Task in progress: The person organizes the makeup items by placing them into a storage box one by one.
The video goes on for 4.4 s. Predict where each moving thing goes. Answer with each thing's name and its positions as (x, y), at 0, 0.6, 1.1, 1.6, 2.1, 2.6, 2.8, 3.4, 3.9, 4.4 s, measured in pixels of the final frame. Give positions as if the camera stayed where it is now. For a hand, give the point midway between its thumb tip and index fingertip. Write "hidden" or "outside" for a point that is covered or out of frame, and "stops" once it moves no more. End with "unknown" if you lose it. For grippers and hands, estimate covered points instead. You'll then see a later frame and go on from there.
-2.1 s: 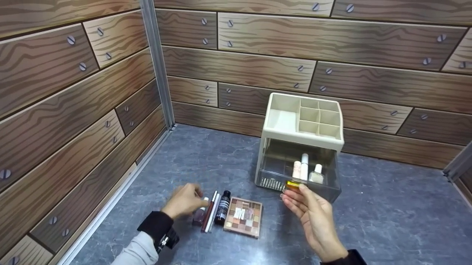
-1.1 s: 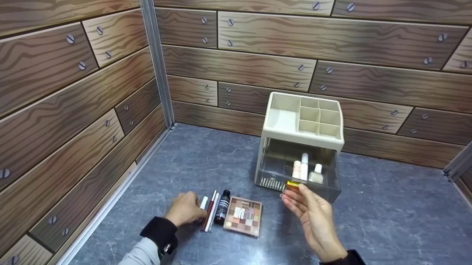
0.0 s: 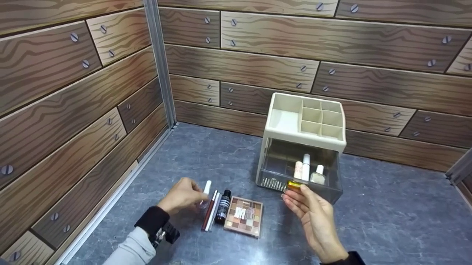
purple nail polish bottle with white cap: (204, 197) (224, 163) (261, 151) (284, 156) (292, 158) (292, 160) (292, 160) (292, 163) (293, 165) (288, 166)
left hand: (213, 200) (234, 167) (269, 156) (292, 162) (297, 166) (295, 169) (295, 169) (294, 169) (297, 168) (299, 164)

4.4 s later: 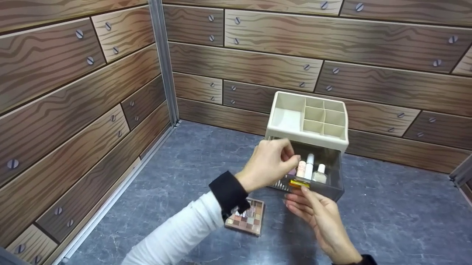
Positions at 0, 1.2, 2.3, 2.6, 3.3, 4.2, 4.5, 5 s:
smoky clear drawer with gold handle: (303, 177) (303, 175) (303, 172) (303, 164) (303, 154) stops
left hand: (301, 163) (307, 188) (307, 182) (308, 174) (310, 159) (311, 153) (311, 153) (301, 155)
right hand: (302, 190) (357, 128) (351, 129) (350, 129) (350, 128) (349, 128) (349, 129) (352, 140)

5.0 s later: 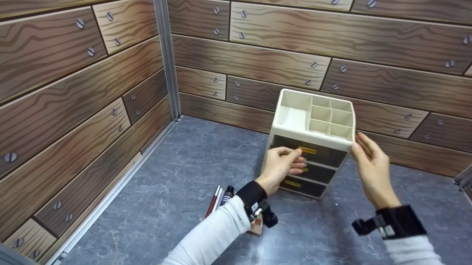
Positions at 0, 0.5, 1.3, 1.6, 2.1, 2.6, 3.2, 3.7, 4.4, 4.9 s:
smoky clear drawer with gold handle: (306, 171) (306, 171) (300, 168) (299, 168) (297, 172) (298, 178) (297, 187) (297, 190) (298, 192) (300, 193)
dark red lip pencil with silver cap: (212, 204) (212, 204) (212, 204) (212, 204) (212, 202) (211, 201) (209, 202) (207, 200) (232, 179) (268, 173)
left hand: (306, 155) (289, 164) (242, 184) (226, 194) (218, 205) (218, 206) (217, 205) (217, 202) (241, 180) (276, 175)
right hand: (359, 141) (339, 171) (305, 169) (305, 171) (304, 176) (304, 185) (301, 196) (299, 201) stops

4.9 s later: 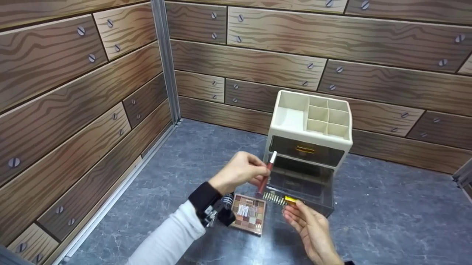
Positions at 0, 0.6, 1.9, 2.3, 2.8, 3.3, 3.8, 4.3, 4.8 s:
dark red lip pencil with silver cap: (267, 173) (291, 179) (309, 188) (316, 187) (322, 190) stops
left hand: (275, 175) (300, 177) (316, 189) (318, 189) (316, 184) (285, 170) (243, 186) (223, 204) (222, 208)

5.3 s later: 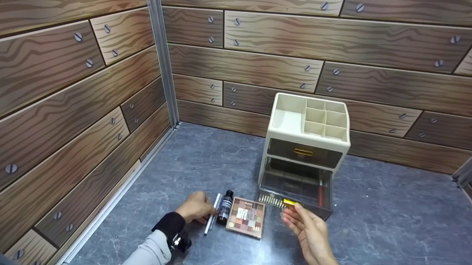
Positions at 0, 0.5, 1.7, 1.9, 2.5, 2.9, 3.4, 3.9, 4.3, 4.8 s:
white makeup pencil: (212, 214) (213, 202) (270, 181) (284, 180) (300, 181) (307, 182) (309, 187) (311, 188) stops
left hand: (221, 214) (222, 202) (279, 181) (292, 182) (307, 183) (313, 184) (313, 191) (315, 191) (313, 191) (306, 179)

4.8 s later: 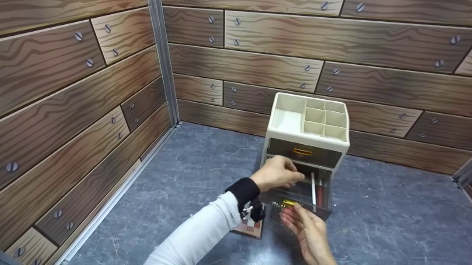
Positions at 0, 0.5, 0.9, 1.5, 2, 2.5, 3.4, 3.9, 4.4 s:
translucent lavender makeup pen: (218, 206) (218, 206) (218, 206) (218, 206) (213, 210) (210, 207) (246, 179) (280, 179) (296, 182)
left hand: (305, 179) (276, 167) (247, 176) (224, 203) (222, 208) (219, 204) (257, 176) (290, 176) (303, 181)

